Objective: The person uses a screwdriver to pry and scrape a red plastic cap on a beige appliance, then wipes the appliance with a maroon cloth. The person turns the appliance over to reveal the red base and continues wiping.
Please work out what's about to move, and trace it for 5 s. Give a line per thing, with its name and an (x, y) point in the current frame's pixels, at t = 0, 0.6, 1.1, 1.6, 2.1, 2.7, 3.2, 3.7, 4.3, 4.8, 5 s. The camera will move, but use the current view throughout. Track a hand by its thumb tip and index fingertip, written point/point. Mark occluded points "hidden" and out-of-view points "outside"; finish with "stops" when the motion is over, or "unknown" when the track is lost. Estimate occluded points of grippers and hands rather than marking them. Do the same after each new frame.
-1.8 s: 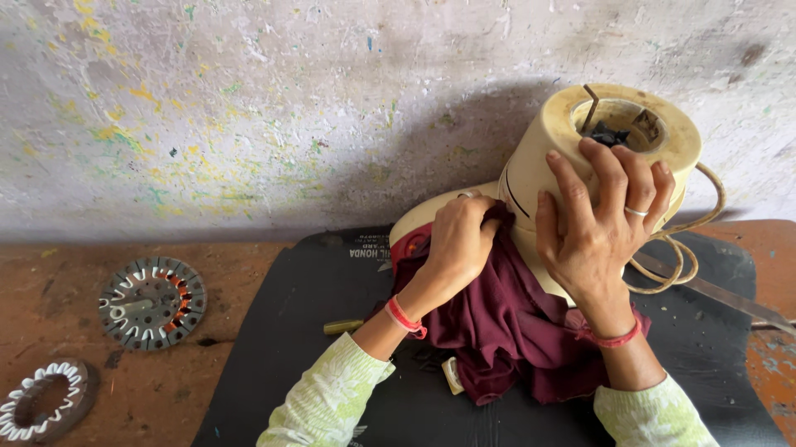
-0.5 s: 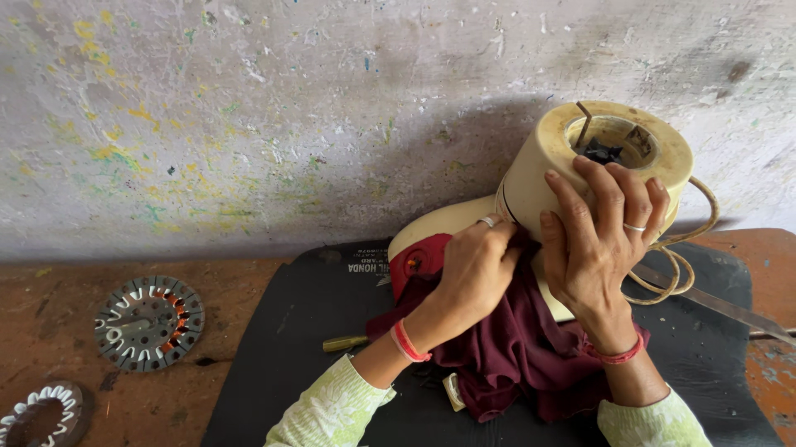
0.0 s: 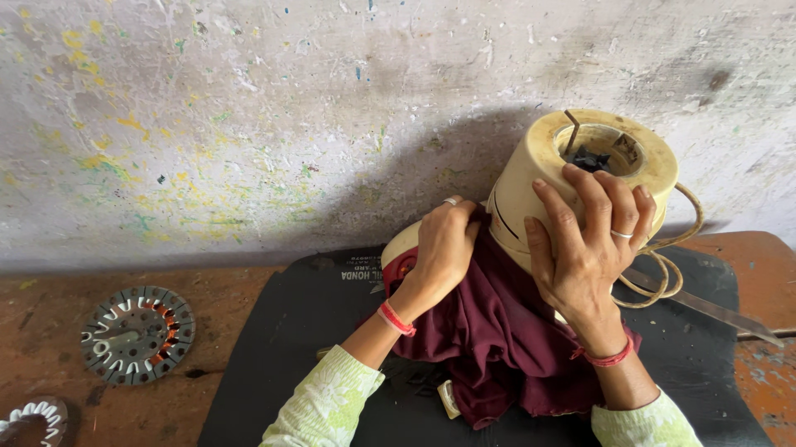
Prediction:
maroon cloth: (498, 329) (496, 342) (490, 334) (488, 333) (494, 339) (487, 330) (491, 331) (498, 338) (488, 328) (499, 359) (498, 361)
left hand: (476, 222)/(480, 213) (496, 248)/(500, 240) (475, 233)/(480, 230) (472, 232)/(480, 222) (511, 253)/(508, 240) (481, 230)/(478, 220) (486, 242)/(487, 230) (520, 258)/(513, 246) (464, 221)/(464, 213) (475, 298)/(475, 286) (481, 284)/(479, 276)

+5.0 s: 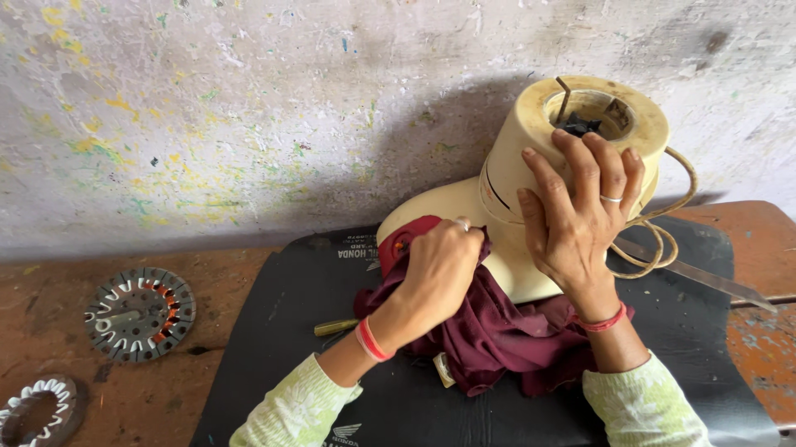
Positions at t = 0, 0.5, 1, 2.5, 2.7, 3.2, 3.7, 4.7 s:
beige appliance with red base: (532, 196) (549, 200) (538, 200) (541, 206) (544, 205) (548, 208) (544, 210) (537, 223)
maroon cloth: (491, 325) (467, 337) (469, 323) (572, 330) (578, 329) (584, 352) stops
left hand: (476, 255)/(474, 247) (491, 238)/(472, 209) (453, 257)/(453, 198) (391, 279)/(398, 216) (390, 273)/(409, 232) (384, 267)/(404, 243) (396, 290)/(395, 237) (405, 313)/(391, 217)
right hand: (524, 188)/(532, 154) (454, 286)/(482, 226) (620, 275)/(590, 261) (633, 228)/(638, 201) (644, 213)/(636, 198) (649, 200)/(644, 228) (660, 199)/(659, 227) (664, 221)/(683, 194)

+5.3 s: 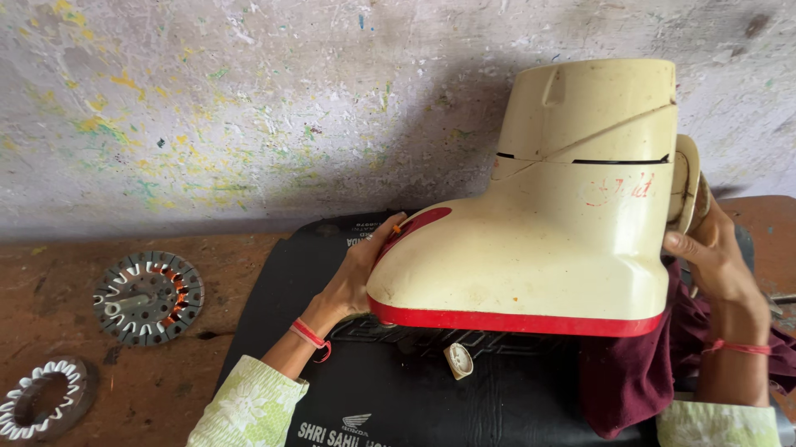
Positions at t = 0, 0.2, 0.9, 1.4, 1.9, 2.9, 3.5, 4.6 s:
beige appliance with red base: (553, 217) (559, 220) (523, 216) (484, 187) (489, 167) (456, 173) stops
left hand: (414, 305)/(401, 218) (412, 305)/(400, 224) (358, 240)/(354, 209) (280, 141)/(278, 183) (264, 123)/(314, 123) (260, 117)/(282, 118) (308, 155)/(299, 147) (499, 308)/(495, 300)
right hand: (665, 234)/(677, 179) (660, 241)/(661, 216) (666, 208)/(677, 186) (656, 180)/(659, 145) (659, 170)/(652, 142) (633, 119)/(634, 103) (594, 251)/(618, 211) (438, 356)/(445, 327)

